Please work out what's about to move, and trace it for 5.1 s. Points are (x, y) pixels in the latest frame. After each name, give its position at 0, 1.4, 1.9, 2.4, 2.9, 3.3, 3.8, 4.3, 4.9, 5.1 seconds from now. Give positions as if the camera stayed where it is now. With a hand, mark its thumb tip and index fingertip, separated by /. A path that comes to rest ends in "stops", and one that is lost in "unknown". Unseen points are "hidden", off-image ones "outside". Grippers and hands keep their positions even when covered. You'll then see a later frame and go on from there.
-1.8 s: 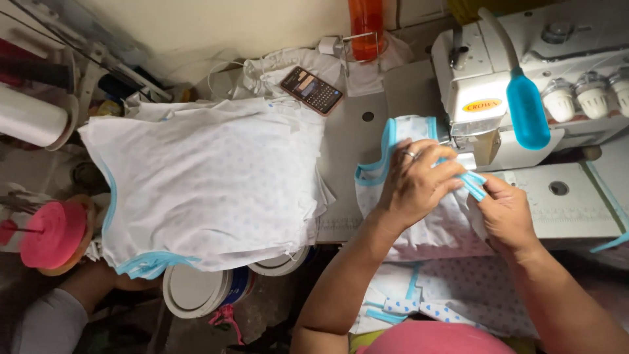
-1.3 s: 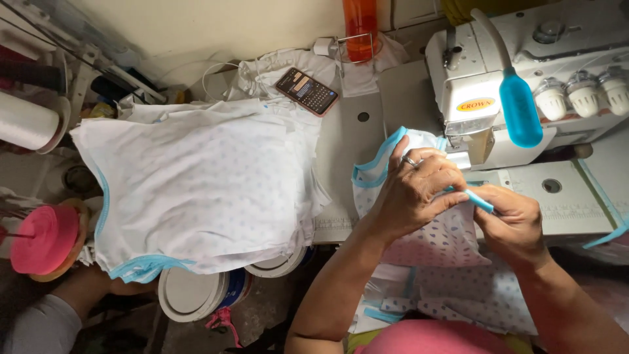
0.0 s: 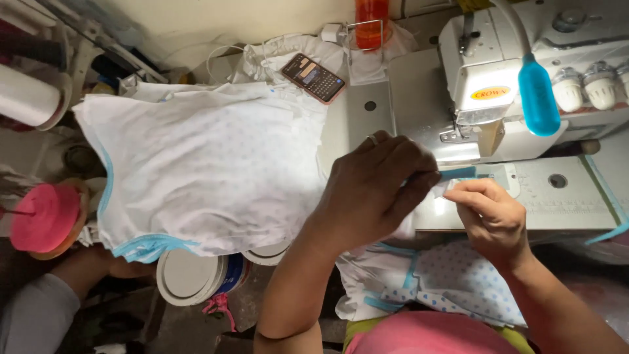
white blue-patterned baby vest with turquoise trim: (413, 211) (403, 201) (403, 190) (419, 189) (416, 181) (417, 178) (416, 178) (394, 161) (401, 166) (400, 165)
left hand: (433, 175)/(426, 176) (450, 154)/(450, 138) (456, 149)/(441, 155) (455, 133)/(445, 134) (441, 104)/(431, 68) (444, 101)/(430, 61) (439, 110)/(440, 112) (445, 168)/(437, 172) (457, 197)/(449, 186) (461, 210)/(445, 198)
right hand: (457, 197)/(446, 194) (447, 181)/(445, 184) (460, 190)/(454, 194) (464, 173)/(461, 178) (459, 188)/(451, 186) (454, 188)/(448, 183) (459, 187)/(457, 190) (484, 165)/(473, 164) (460, 203)/(459, 201) (461, 211)/(458, 209)

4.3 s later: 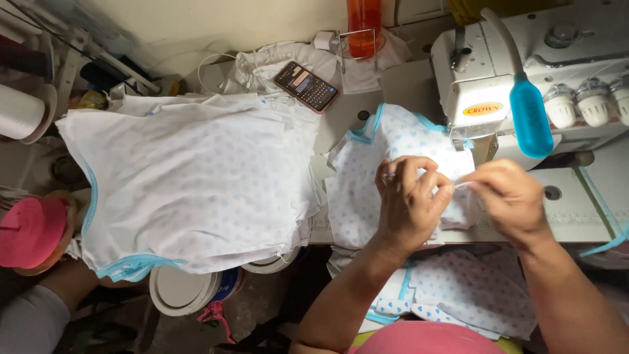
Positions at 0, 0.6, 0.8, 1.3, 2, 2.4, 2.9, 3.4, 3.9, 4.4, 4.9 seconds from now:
white blue-patterned baby vest with turquoise trim: (393, 172) (401, 177) (400, 176) (407, 178) (409, 156) (379, 157) (472, 249) (173, 128) (192, 180) stops
left hand: (446, 185)/(438, 189) (458, 214)/(449, 201) (462, 227)/(445, 212) (479, 255)/(475, 254) (417, 126)/(425, 110) (363, 146)/(362, 130) (461, 237)/(461, 215) (35, 160)/(68, 160) (189, 277)/(189, 277) (401, 256)/(408, 248) (404, 270)/(402, 276)
right hand: (485, 179)/(474, 179) (461, 218)/(459, 215) (462, 226)/(459, 223) (485, 264)/(484, 227) (460, 188)/(453, 179) (454, 218)/(461, 172) (543, 259)/(555, 212) (405, 148)/(401, 142) (487, 225)/(480, 216) (426, 295)/(427, 278) (460, 305)/(459, 300)

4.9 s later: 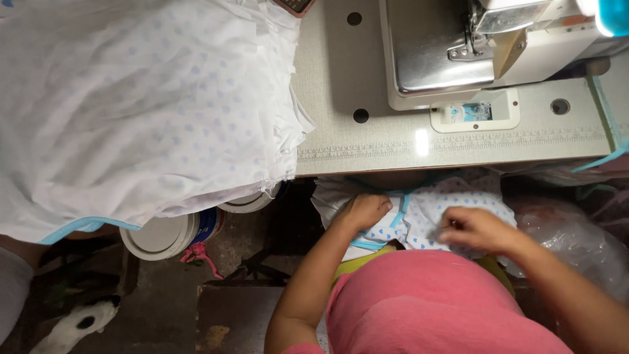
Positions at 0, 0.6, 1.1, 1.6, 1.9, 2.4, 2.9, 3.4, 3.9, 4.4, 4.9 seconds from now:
white blue-patterned baby vest with turquoise trim: (442, 216) (473, 183) (475, 189) (380, 228) (358, 187) (360, 154) (368, 156) (376, 153) (384, 172) (385, 173) (394, 178)
left hand: (391, 206)/(387, 212) (391, 202)/(394, 219) (397, 193)/(386, 204) (394, 202)/(393, 214) (341, 104)/(345, 114) (391, 169)/(374, 165) (418, 155)/(427, 141) (444, 160)/(444, 155) (459, 174)/(454, 170) (449, 168)/(444, 164) (443, 161)/(438, 165)
right hand: (446, 236)/(444, 232) (543, 156)/(534, 158) (547, 183)/(540, 185) (394, 209)/(391, 192) (413, 182)/(409, 171) (428, 172)/(427, 153) (452, 173)/(449, 166) (469, 158)/(465, 158) (460, 177)/(453, 167) (458, 172)/(457, 167) (437, 184)/(437, 181)

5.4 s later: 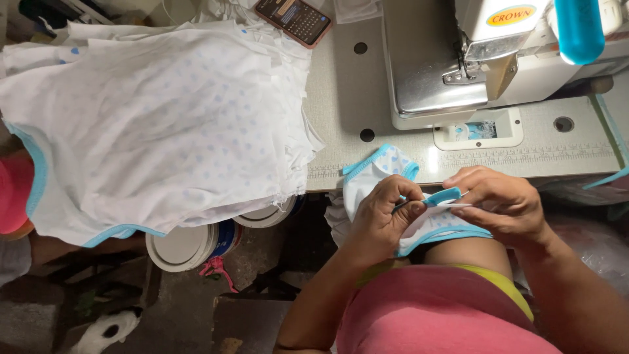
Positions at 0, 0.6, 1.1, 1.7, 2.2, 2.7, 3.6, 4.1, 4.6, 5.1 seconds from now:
white blue-patterned baby vest with turquoise trim: (393, 202) (387, 214) (363, 120) (367, 109) (366, 107) (371, 107) (365, 114) (367, 111) (365, 109) (369, 101)
left hand: (422, 203)/(419, 204) (405, 132)/(396, 132) (465, 96)/(449, 93) (458, 64)/(455, 60) (453, 37)/(445, 4) (453, 42)/outside (457, 47)/(456, 39) (442, 107)/(438, 120) (455, 93)/(457, 53) (414, 44)/(397, 16)
right hand: (452, 214)/(456, 210) (416, 176)/(405, 169) (456, 134)/(452, 119) (468, 112)/(467, 98) (454, 134)/(468, 104) (455, 130)/(469, 103) (456, 132)/(471, 102) (473, 109)/(470, 100) (570, 97)/(573, 100) (533, 121)/(564, 101)

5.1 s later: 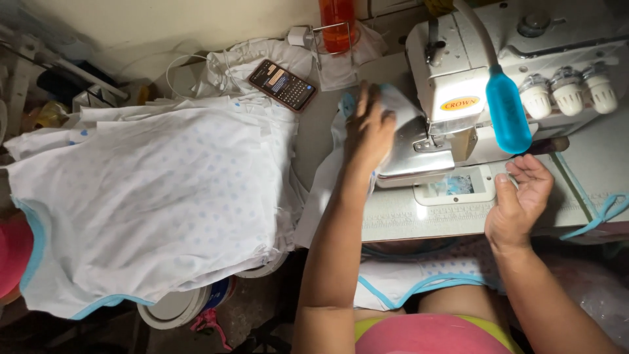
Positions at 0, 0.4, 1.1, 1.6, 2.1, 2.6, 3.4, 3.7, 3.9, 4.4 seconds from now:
white blue-patterned baby vest with turquoise trim: (354, 162) (399, 232) (460, 237) (405, 259) (401, 253) (396, 209) (389, 221) (398, 256) (392, 281) (419, 253)
left hand: (390, 116)/(374, 91) (433, 223)/(434, 215) (421, 256)/(404, 261) (417, 284)/(411, 245) (394, 249)/(381, 210) (409, 160)/(414, 154) (443, 216)/(440, 199) (433, 267)/(424, 266) (436, 242)/(429, 242) (360, 231)/(353, 233)
right hand: (504, 178)/(528, 161) (518, 172)/(532, 160) (521, 176)/(517, 172) (438, 261)/(436, 251) (441, 247)/(421, 235) (447, 187)/(441, 179) (444, 220)/(445, 208) (454, 225)/(457, 228) (450, 221)/(442, 229) (488, 265)/(479, 249)

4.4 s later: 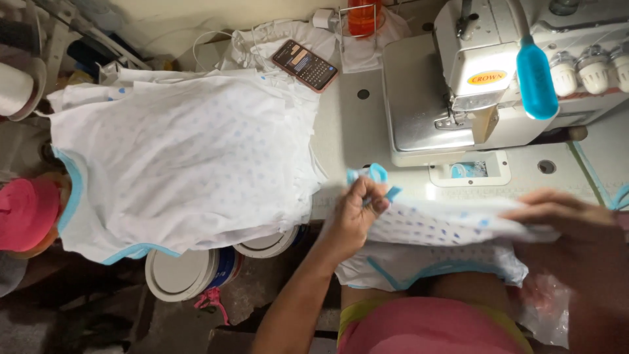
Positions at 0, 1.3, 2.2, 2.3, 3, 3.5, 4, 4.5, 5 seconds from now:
white blue-patterned baby vest with turquoise trim: (437, 221) (417, 186) (419, 169) (419, 165) (416, 162) (405, 146) (410, 143) (410, 151) (410, 143)
left hand: (381, 199)/(374, 200) (455, 139)/(445, 138) (431, 91)/(424, 64) (438, 96)/(426, 49) (440, 109)/(440, 109) (448, 143)/(441, 147) (458, 170)/(460, 159) (433, 136)/(444, 126) (451, 149)/(461, 140)
right hand: (505, 235)/(496, 219) (456, 181)/(454, 189) (457, 176)/(452, 174) (457, 177)/(452, 176) (468, 172)/(467, 165) (474, 152)/(472, 155) (584, 160)/(598, 149) (498, 135)/(492, 141) (612, 145)/(612, 145)

